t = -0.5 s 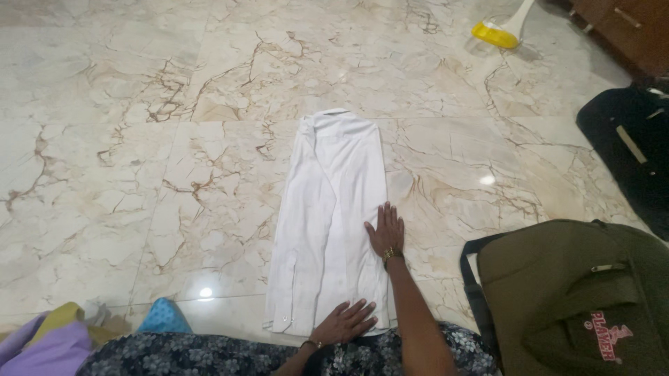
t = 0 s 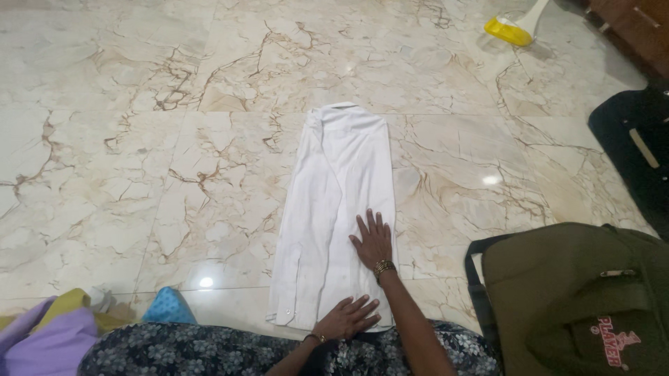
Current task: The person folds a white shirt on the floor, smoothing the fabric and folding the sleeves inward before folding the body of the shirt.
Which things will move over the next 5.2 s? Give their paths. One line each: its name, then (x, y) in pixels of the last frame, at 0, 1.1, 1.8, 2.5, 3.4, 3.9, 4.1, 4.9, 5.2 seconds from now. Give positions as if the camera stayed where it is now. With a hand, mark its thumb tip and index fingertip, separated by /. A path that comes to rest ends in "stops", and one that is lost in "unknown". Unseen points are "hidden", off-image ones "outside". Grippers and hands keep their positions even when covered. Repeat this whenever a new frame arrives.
left hand: (364, 327)/(378, 315) (363, 333)/(373, 318) (336, 318)/(342, 289) (277, 296)/(273, 293) (280, 294)/(272, 293) (277, 295)/(268, 289) (274, 292)/(266, 285) (297, 310)/(287, 291) (299, 302)/(299, 298)
right hand: (351, 235)/(359, 215) (364, 180)/(368, 167) (359, 296)/(369, 271) (291, 302)/(294, 287) (300, 313)/(295, 300) (327, 292)/(330, 276) (324, 289)/(324, 278) (334, 277)/(325, 274) (333, 280)/(325, 274)

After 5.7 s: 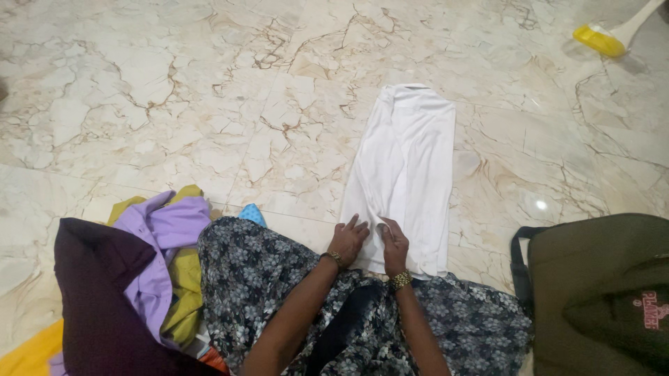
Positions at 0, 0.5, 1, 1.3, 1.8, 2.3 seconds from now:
left hand: (359, 241)/(367, 232) (358, 225)/(362, 220) (368, 195)/(361, 174) (372, 202)/(371, 184) (375, 216)/(374, 194) (374, 213)/(370, 205)
right hand: (383, 227)/(379, 219) (397, 224)/(393, 216) (392, 233)/(389, 223) (389, 233)/(385, 222) (391, 230)/(387, 222) (385, 233)/(381, 223)

